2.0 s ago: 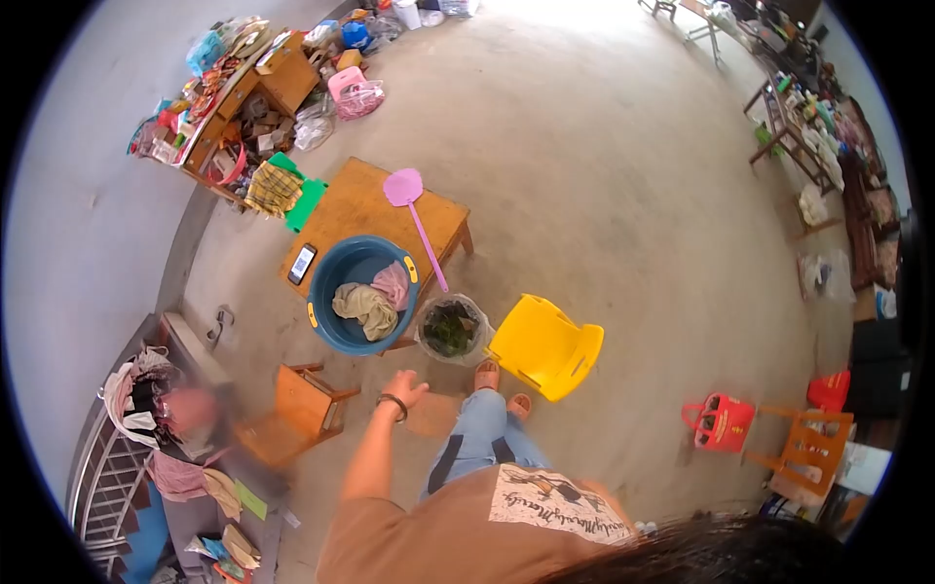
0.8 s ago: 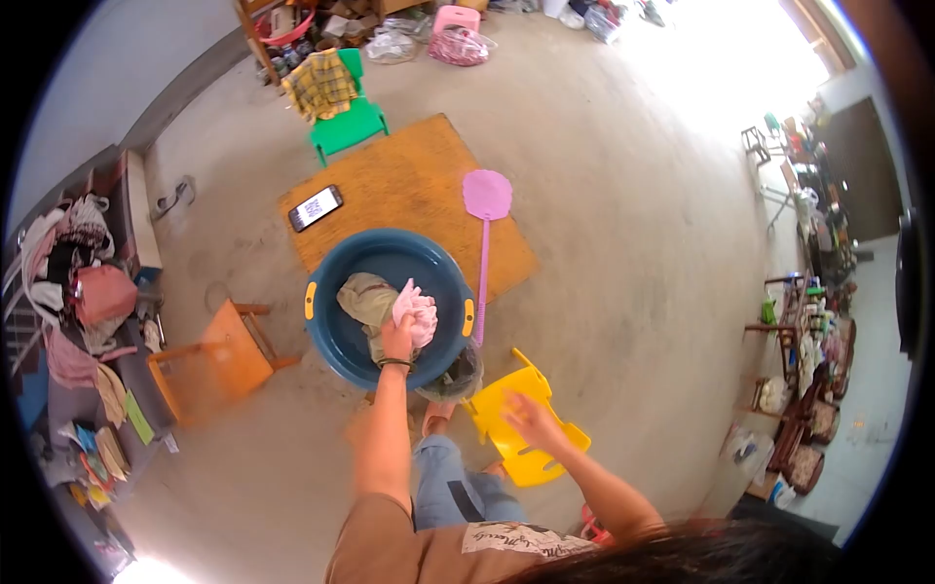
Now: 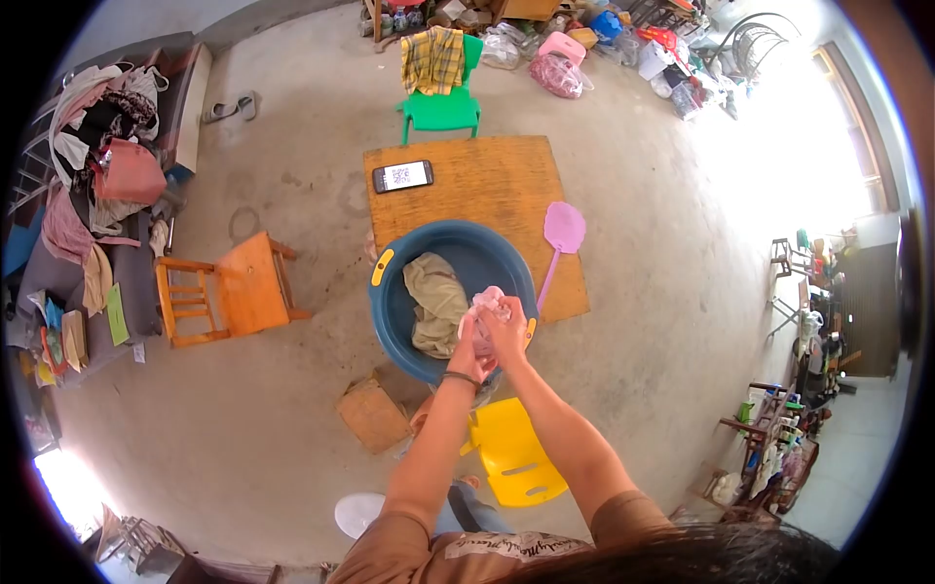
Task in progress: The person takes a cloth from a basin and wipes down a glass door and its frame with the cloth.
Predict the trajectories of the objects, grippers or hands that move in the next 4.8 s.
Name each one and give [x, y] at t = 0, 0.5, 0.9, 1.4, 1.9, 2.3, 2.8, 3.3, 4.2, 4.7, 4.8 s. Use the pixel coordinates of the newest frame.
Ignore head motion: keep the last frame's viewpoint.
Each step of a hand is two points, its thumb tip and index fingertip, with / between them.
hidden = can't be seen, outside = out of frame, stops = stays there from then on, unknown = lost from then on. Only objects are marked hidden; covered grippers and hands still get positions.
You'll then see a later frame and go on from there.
pink cloth: [485, 318] [491, 313] [493, 310] [482, 318] [481, 332] [549, 383] [710, 529] outside [781, 510] [803, 455] [809, 438]
left hand: [468, 313]/[489, 322] [468, 303]/[481, 304] [480, 306]/[485, 314] [482, 313]/[483, 323] [467, 312]/[472, 314] [529, 371]/[534, 359] [684, 504]/[682, 507] outside [759, 496]/[756, 493] [794, 457]/[792, 456] [793, 431]/[794, 430]
right hand: [485, 308]/[494, 299] [480, 303]/[482, 308] [491, 297]/[491, 313] [489, 301]/[485, 319] [491, 300]/[484, 306] [555, 369]/[552, 360] [688, 535]/[696, 524] [706, 577]/[705, 563] [773, 514]/[776, 509] [793, 448]/[790, 444] [804, 431]/[803, 426]

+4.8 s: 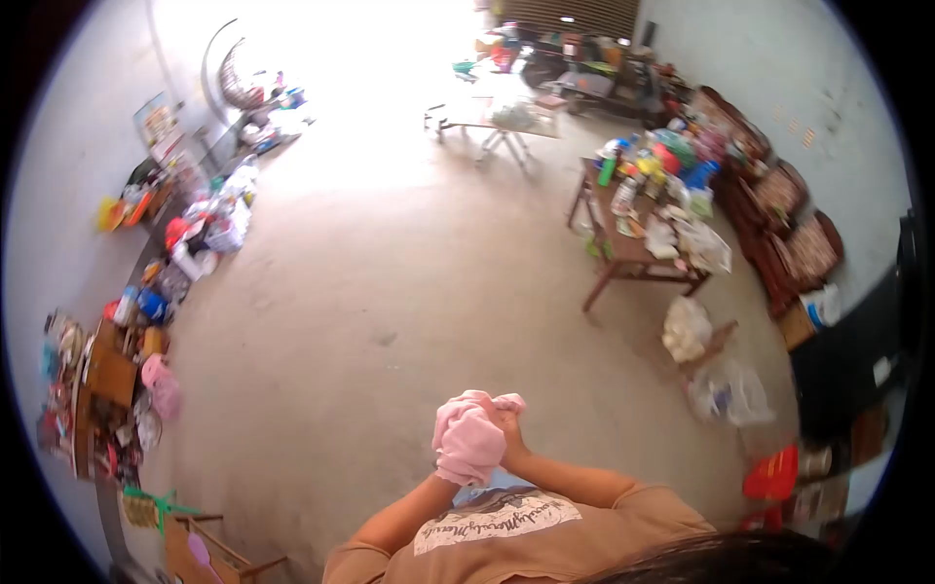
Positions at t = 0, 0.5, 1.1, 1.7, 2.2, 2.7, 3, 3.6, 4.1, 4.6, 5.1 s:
pink cloth: [470, 434] [334, 248] [377, 136] [375, 88] [353, 65] [334, 57] [342, 47] [342, 46] [354, 34] stops
left hand: [478, 415]/[475, 409] [345, 225]/[345, 220] [372, 133]/[375, 128] [322, 122]/[317, 124] [360, 64]/[356, 55] [332, 58]/[337, 62] [340, 43]/[345, 46] [347, 45]/[341, 46] [357, 32]/[355, 34] stops
right hand: [474, 402]/[459, 403] [347, 240]/[348, 232] [393, 132]/[387, 141] [384, 78]/[378, 84] [361, 63]/[356, 69] [339, 53]/[337, 55] [351, 45]/[350, 46] [358, 17]/[353, 20] [362, 14]/[358, 15] [378, 25]/[379, 25] [372, 6]/[370, 8]

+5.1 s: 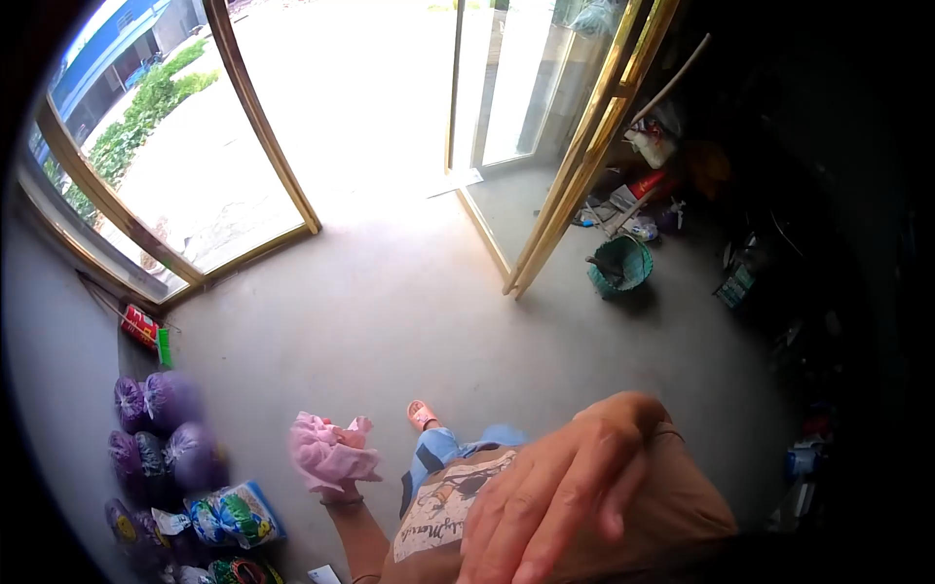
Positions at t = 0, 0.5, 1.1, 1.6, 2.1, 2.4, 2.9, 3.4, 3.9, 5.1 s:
pink cloth: [333, 453] [325, 255] [330, 183] [276, 197] [263, 181] [258, 186] [263, 128] [357, 62] outside [535, 17]
gold-framed glass door: [541, 109] [541, 109] [575, 70] [575, 66] [539, 66] [531, 62] [554, 51] [576, 56] [602, 67] [628, 76]
left hand: [334, 431]/[321, 422] [327, 234]/[324, 231] [310, 165]/[327, 166] [284, 183]/[283, 187] [270, 166]/[268, 175] [252, 167]/[261, 170] [262, 116]/[266, 123] [370, 61]/[367, 54] outside [540, 26]/[549, 9]
right hand: [604, 532]/[530, 568] [561, 115]/[526, 106] [625, 97]/[638, 104] [630, 90]/[647, 101] [509, 62]/[535, 49] [467, 58]/[489, 40] [468, 65]/[493, 45] [491, 90]/[525, 80] [561, 116]/[586, 115] [555, 112]/[572, 118]

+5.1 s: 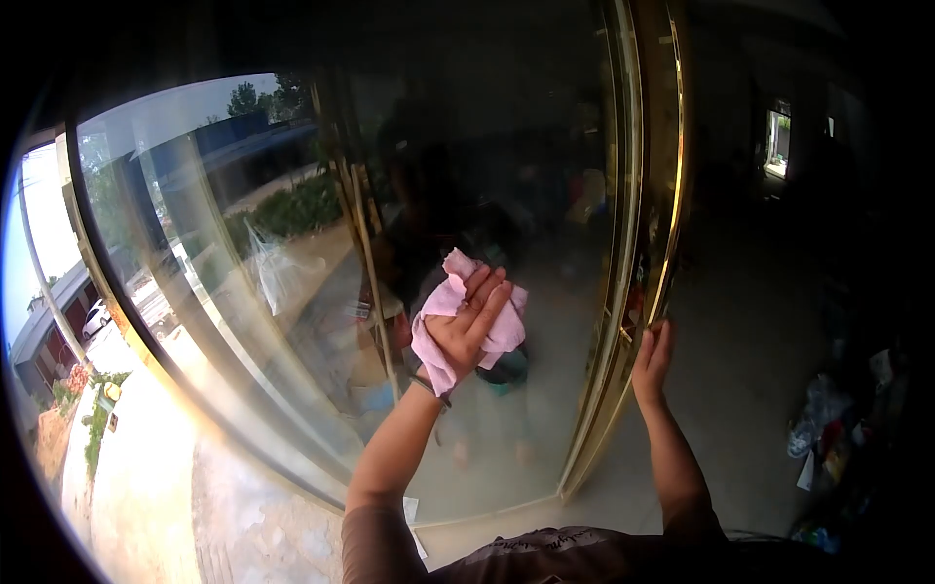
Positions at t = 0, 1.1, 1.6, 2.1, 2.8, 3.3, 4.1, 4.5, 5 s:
pink cloth: [467, 320] [649, 361] [600, 298] [545, 93] [387, 26] [421, 99] [456, 180] [446, 171] [455, 115]
gold-framed glass door: [394, 270] [310, 253] stops
left hand: [496, 320]/[501, 280] [500, 318]/[481, 265] [498, 275]/[487, 231] [483, 248]/[473, 207] [361, 257]/[337, 219] unknown
right hand: [645, 337]/[654, 320] [614, 379]/[662, 372] [596, 313]/[621, 295] [548, 109]/[576, 70] [377, 61]/[377, 25] unknown

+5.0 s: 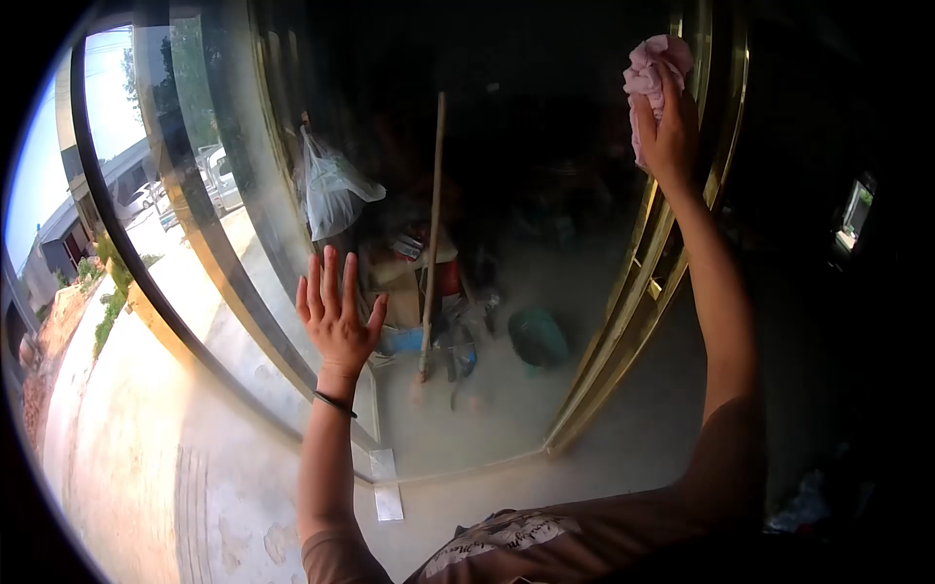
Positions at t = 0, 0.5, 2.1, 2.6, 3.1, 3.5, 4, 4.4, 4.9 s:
pink cloth: [657, 80] [631, 34] hidden [257, 277] [249, 317] [245, 343] [280, 363] [252, 197] [378, 231]
right hand: [633, 90]/[651, 60] [615, 8]/outside unknown

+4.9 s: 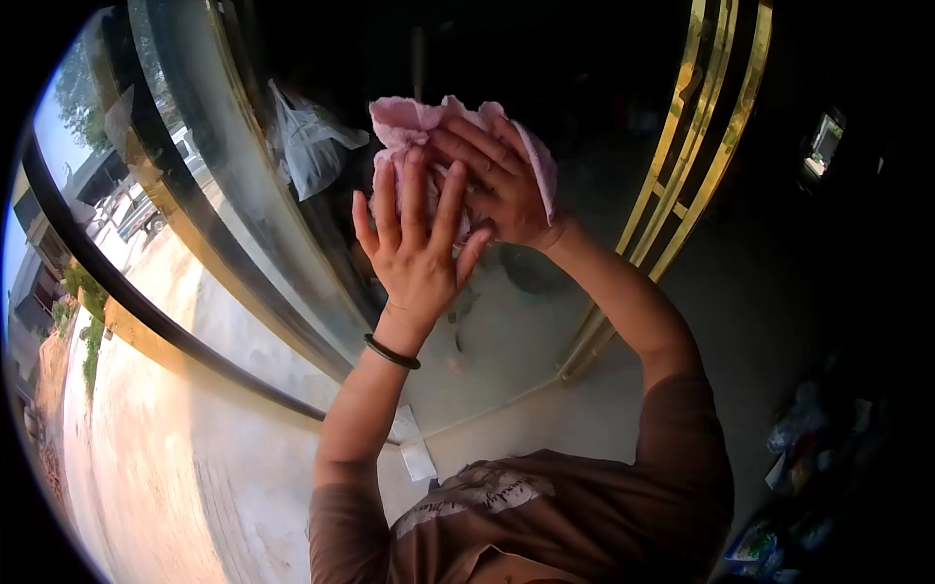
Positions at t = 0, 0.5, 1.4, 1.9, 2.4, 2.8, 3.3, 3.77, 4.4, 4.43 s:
pink cloth: [460, 158] [510, 273] [679, 111] [680, 129] [543, 298] [668, 91] [678, 165] hidden [684, 188] [678, 201]
left hand: [485, 221]/[455, 163] [508, 307]/[507, 278] [673, 145]/[690, 121] [673, 161]/[684, 139] [543, 319]/[537, 294] [653, 155]/[670, 108] [696, 202]/[701, 157] unknown
right hand: [448, 213]/[429, 166] [509, 292]/[495, 275] [667, 141]/[681, 117] [676, 153]/[684, 134] [562, 298]/[546, 289] [669, 116]/[675, 94] [653, 174]/[672, 156] unknown

